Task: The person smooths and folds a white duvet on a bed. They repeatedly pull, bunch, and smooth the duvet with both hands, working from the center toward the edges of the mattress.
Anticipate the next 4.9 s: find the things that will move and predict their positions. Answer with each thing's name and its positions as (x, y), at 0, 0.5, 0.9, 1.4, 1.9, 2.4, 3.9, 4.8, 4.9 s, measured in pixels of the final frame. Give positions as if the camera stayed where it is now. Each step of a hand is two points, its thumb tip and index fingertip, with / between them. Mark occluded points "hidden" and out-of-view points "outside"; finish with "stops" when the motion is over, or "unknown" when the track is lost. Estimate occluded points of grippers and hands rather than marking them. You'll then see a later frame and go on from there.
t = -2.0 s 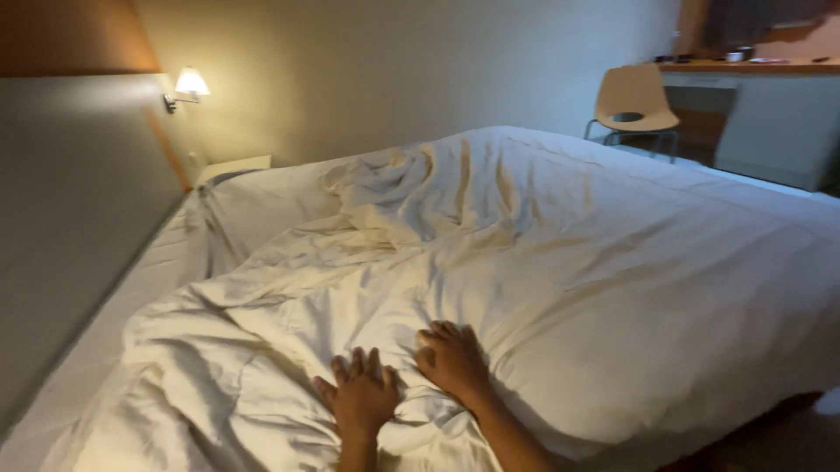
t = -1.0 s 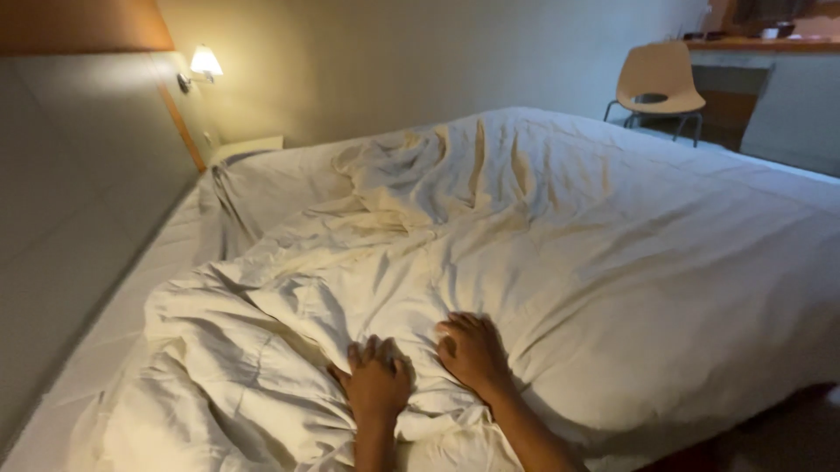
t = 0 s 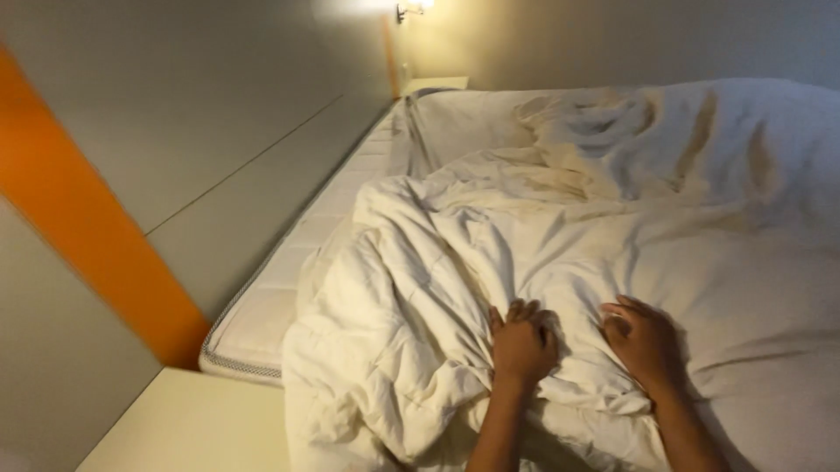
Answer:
white duvet: (591, 262) (604, 271) outside stops
left hand: (548, 331)/(543, 313) (554, 325)/(533, 291) (545, 277)/(521, 245) (570, 171)/(551, 155) (641, 141)/(615, 117) outside outside unknown
right hand: (603, 320)/(606, 307) (600, 321)/(608, 298) (586, 277)/(600, 247) (617, 179)/(625, 153) (723, 116)/(736, 95) outside unknown

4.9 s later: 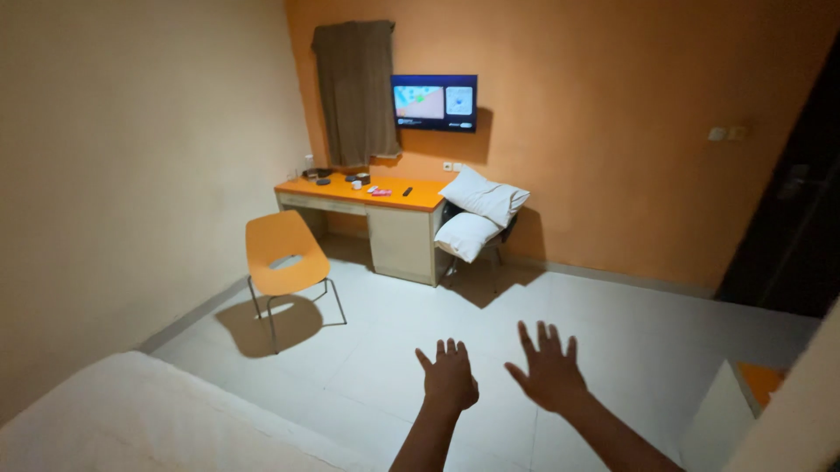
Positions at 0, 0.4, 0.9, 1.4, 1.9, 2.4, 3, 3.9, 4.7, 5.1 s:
left hand: (465, 381)/(455, 343) (459, 348)/(452, 316) (457, 318)/(440, 289) (427, 286)/(412, 261) (388, 267)/(373, 246) (358, 247)/(340, 232) (295, 234)/(276, 220) (237, 212)/(218, 203) (171, 221)/(145, 213) (128, 219)/(102, 213)
right hand: (506, 367)/(521, 325) (515, 332)/(527, 298) (486, 306)/(492, 275) (467, 271)/(464, 243) (432, 246)/(424, 223) (387, 222)/(379, 202) (318, 214)/(311, 195) (249, 197)/(236, 185) (185, 201)/(169, 191) (145, 196)/(128, 186)

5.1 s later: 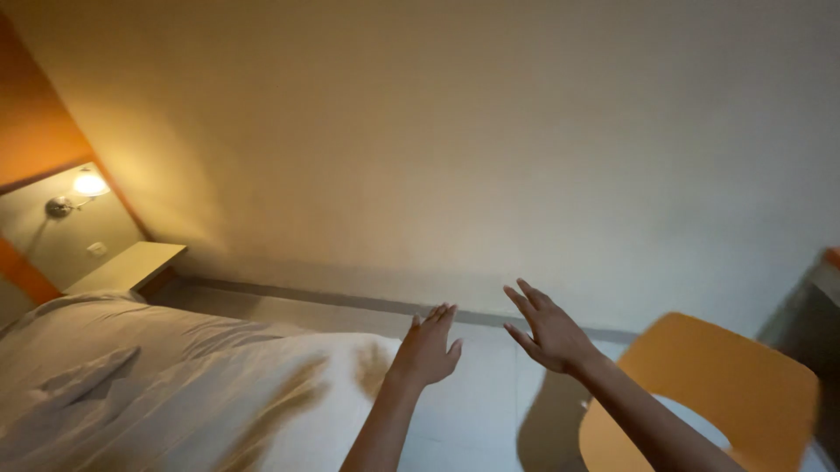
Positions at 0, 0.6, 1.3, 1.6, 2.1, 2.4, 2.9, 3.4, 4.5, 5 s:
left hand: (458, 341)/(449, 305) (406, 287)/(392, 262) (363, 247)/(349, 226) (346, 240)/(332, 220) (332, 230)/(314, 213) (322, 224)/(303, 207) (276, 220)/(255, 208) (243, 226)/(219, 219) (156, 238)/(125, 236) (114, 239)/(78, 239)
right hand: (507, 325)/(508, 286) (439, 263)/(433, 234) (389, 228)/(380, 200) (371, 219)/(361, 194) (355, 207)/(343, 186) (342, 206)/(329, 186) (302, 200)/(287, 180) (267, 200)/(248, 181) (176, 207)/(151, 193) (132, 203)/(102, 191)

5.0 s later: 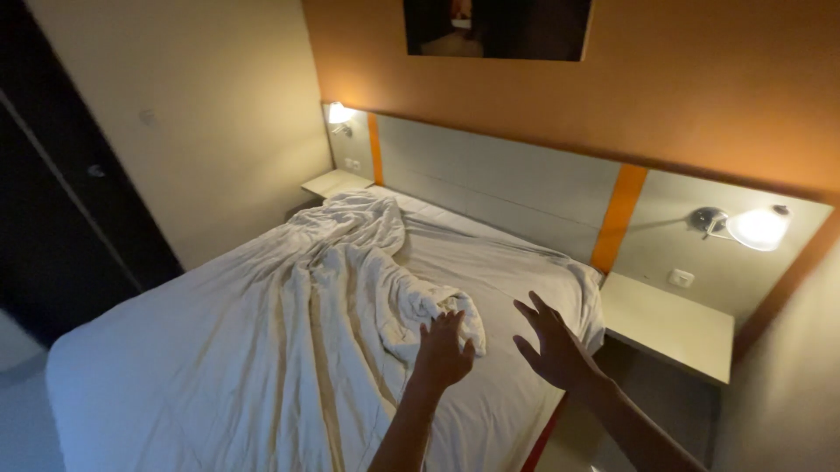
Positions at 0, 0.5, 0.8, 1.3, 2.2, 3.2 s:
left hand: (468, 342)/(457, 310) (450, 308)/(437, 284) (440, 288)/(428, 267) (443, 275)/(429, 257) (437, 259)/(421, 245) (401, 236)/(386, 225)
right hand: (515, 340)/(516, 301) (494, 300)/(490, 267) (478, 280)/(474, 250) (477, 265)/(470, 239) (463, 249)/(455, 228) (426, 221)/(418, 204)

